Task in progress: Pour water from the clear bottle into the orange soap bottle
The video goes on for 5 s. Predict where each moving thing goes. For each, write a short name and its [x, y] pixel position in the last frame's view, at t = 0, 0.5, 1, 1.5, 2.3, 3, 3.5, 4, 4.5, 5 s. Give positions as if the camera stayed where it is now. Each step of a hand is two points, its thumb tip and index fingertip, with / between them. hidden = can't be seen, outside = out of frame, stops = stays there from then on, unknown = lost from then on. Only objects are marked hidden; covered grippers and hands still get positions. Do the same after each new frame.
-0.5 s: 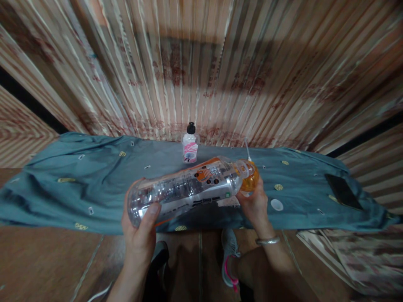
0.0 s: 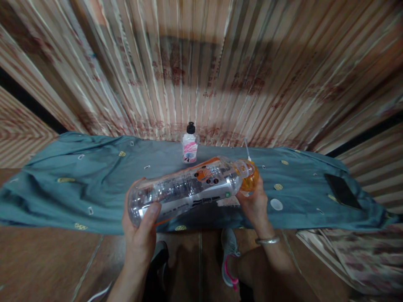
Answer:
large clear plastic bottle: [185, 190] [185, 190] [185, 190] [185, 190] [185, 189] [185, 189] [181, 190] [185, 183] [182, 176] [180, 182]
orange soap bottle: [250, 178] [250, 178] [250, 178] [250, 178] [248, 178] [246, 178] [243, 177] [243, 173] [241, 174] [241, 176]
left hand: [152, 200]/[143, 183] [152, 200]/[143, 183] [152, 200]/[142, 183] [154, 200]/[143, 184] [157, 195]/[150, 186] [158, 192]/[154, 188] [156, 193]/[150, 189] [161, 195]/[155, 178] [160, 182]/[151, 162] [159, 192]/[150, 174]
right hand: [231, 184]/[250, 170] [232, 184]/[251, 170] [231, 184]/[251, 171] [230, 184]/[250, 171] [232, 184]/[251, 171] [231, 184]/[249, 170] [228, 184]/[246, 168] [229, 182]/[241, 168] stops

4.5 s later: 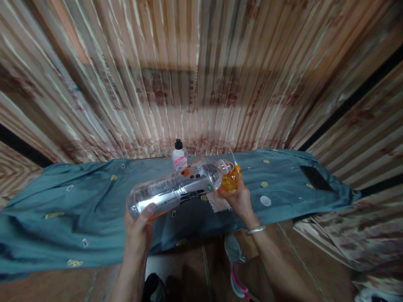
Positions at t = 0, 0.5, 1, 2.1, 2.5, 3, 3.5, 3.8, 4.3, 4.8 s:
left hand: [156, 199]/[145, 182] [157, 209]/[146, 193] [160, 213]/[145, 195] unknown

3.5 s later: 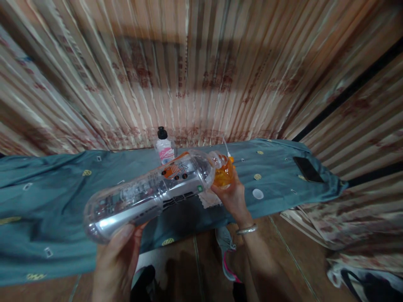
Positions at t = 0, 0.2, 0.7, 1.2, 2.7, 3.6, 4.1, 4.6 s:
left hand: [135, 214]/[121, 197] [141, 216]/[117, 195] [142, 215]/[117, 190] [143, 214]/[125, 196] [143, 216]/[129, 205] [143, 214]/[126, 205] [147, 217]/[126, 200] [147, 213]/[123, 192]

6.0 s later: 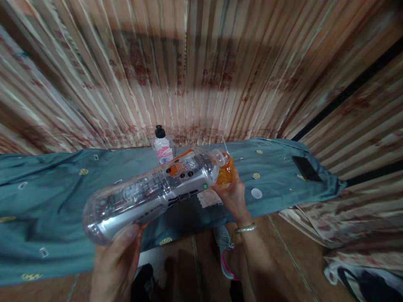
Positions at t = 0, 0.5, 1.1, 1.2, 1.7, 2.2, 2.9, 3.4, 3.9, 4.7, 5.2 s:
large clear plastic bottle: [154, 194] [154, 194] [155, 194] [154, 194] [163, 194] [166, 195] [166, 194] [165, 193] stops
orange soap bottle: [224, 171] [224, 171] [226, 172] [225, 171] [230, 174] stops

